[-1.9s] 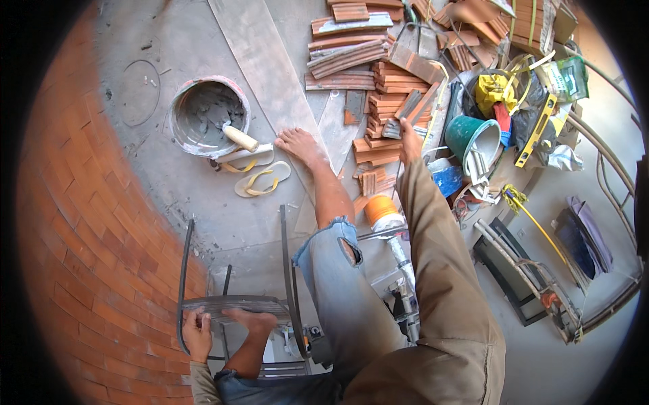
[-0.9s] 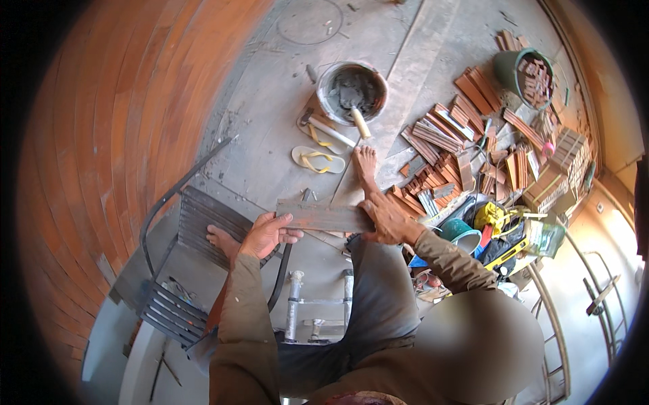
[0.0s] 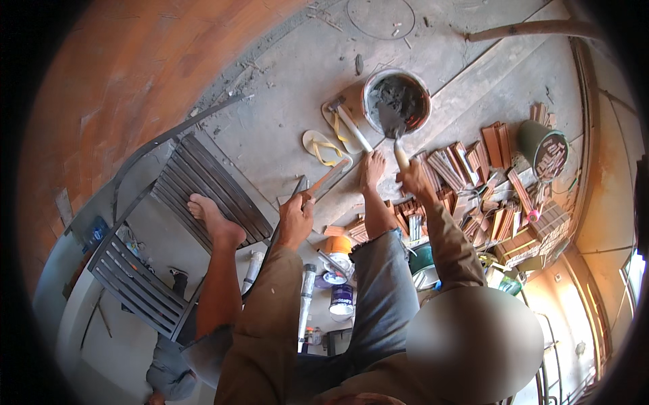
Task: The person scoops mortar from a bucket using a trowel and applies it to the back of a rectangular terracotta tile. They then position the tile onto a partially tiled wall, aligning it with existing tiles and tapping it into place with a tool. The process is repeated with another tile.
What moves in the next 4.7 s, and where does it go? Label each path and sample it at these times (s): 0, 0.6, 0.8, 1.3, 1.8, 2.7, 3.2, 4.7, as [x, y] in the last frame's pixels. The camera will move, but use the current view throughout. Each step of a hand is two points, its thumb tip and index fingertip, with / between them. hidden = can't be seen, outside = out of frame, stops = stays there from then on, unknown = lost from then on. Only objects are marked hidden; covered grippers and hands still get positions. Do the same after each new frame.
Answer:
rectangular terracotta tile: [323, 182] [335, 158] [332, 161] [320, 159] [314, 165] [317, 173] [330, 167] [336, 162]
pointed trowel with pale handle: [396, 140] [404, 148] [390, 156] [386, 152] [366, 192] [391, 164] [344, 211] [406, 127]
left hand: [311, 199]/[305, 200] [313, 179]/[311, 175] [311, 173]/[312, 168] [304, 181]/[300, 177] [298, 190]/[296, 178] [296, 192]/[294, 176] [308, 195]/[316, 197] [333, 182]/[333, 181]
right hand: [396, 172]/[405, 167] [426, 177]/[427, 161] [418, 183]/[417, 167] [411, 178]/[409, 164] [370, 217]/[377, 196] [393, 188]/[401, 181] [352, 240]/[364, 227] [411, 137]/[418, 141]

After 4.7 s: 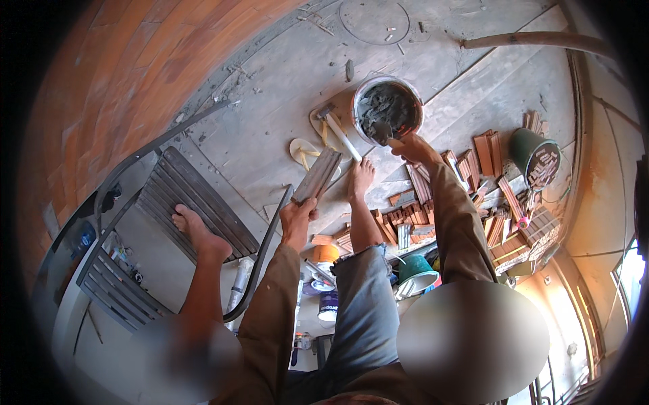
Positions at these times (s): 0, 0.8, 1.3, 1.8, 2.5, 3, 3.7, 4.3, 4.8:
rectangular terracotta tile: [316, 178] [361, 138] [309, 142] [311, 171] [349, 132] [340, 154] [351, 157] [335, 189] [329, 177]
pointed trowel with pale handle: [388, 139] [376, 153] [395, 143] [379, 128] [368, 158] [384, 159] [400, 164] [384, 175] [372, 202]
left hand: [314, 200]/[314, 198] [347, 169]/[347, 167] [296, 179]/[297, 177] [301, 200]/[304, 200] [340, 155]/[342, 155] [330, 182]/[332, 181] [330, 197]/[327, 193] [314, 216]/[314, 215] [310, 208]/[313, 206]
right hand: [393, 150]/[400, 153] [361, 172]/[380, 163] [397, 156]/[399, 154] [381, 141]/[382, 143] [362, 182]/[375, 171] [350, 187]/[357, 177] [380, 208]/[395, 200] [396, 193]/[403, 200] [389, 213]/[392, 224]

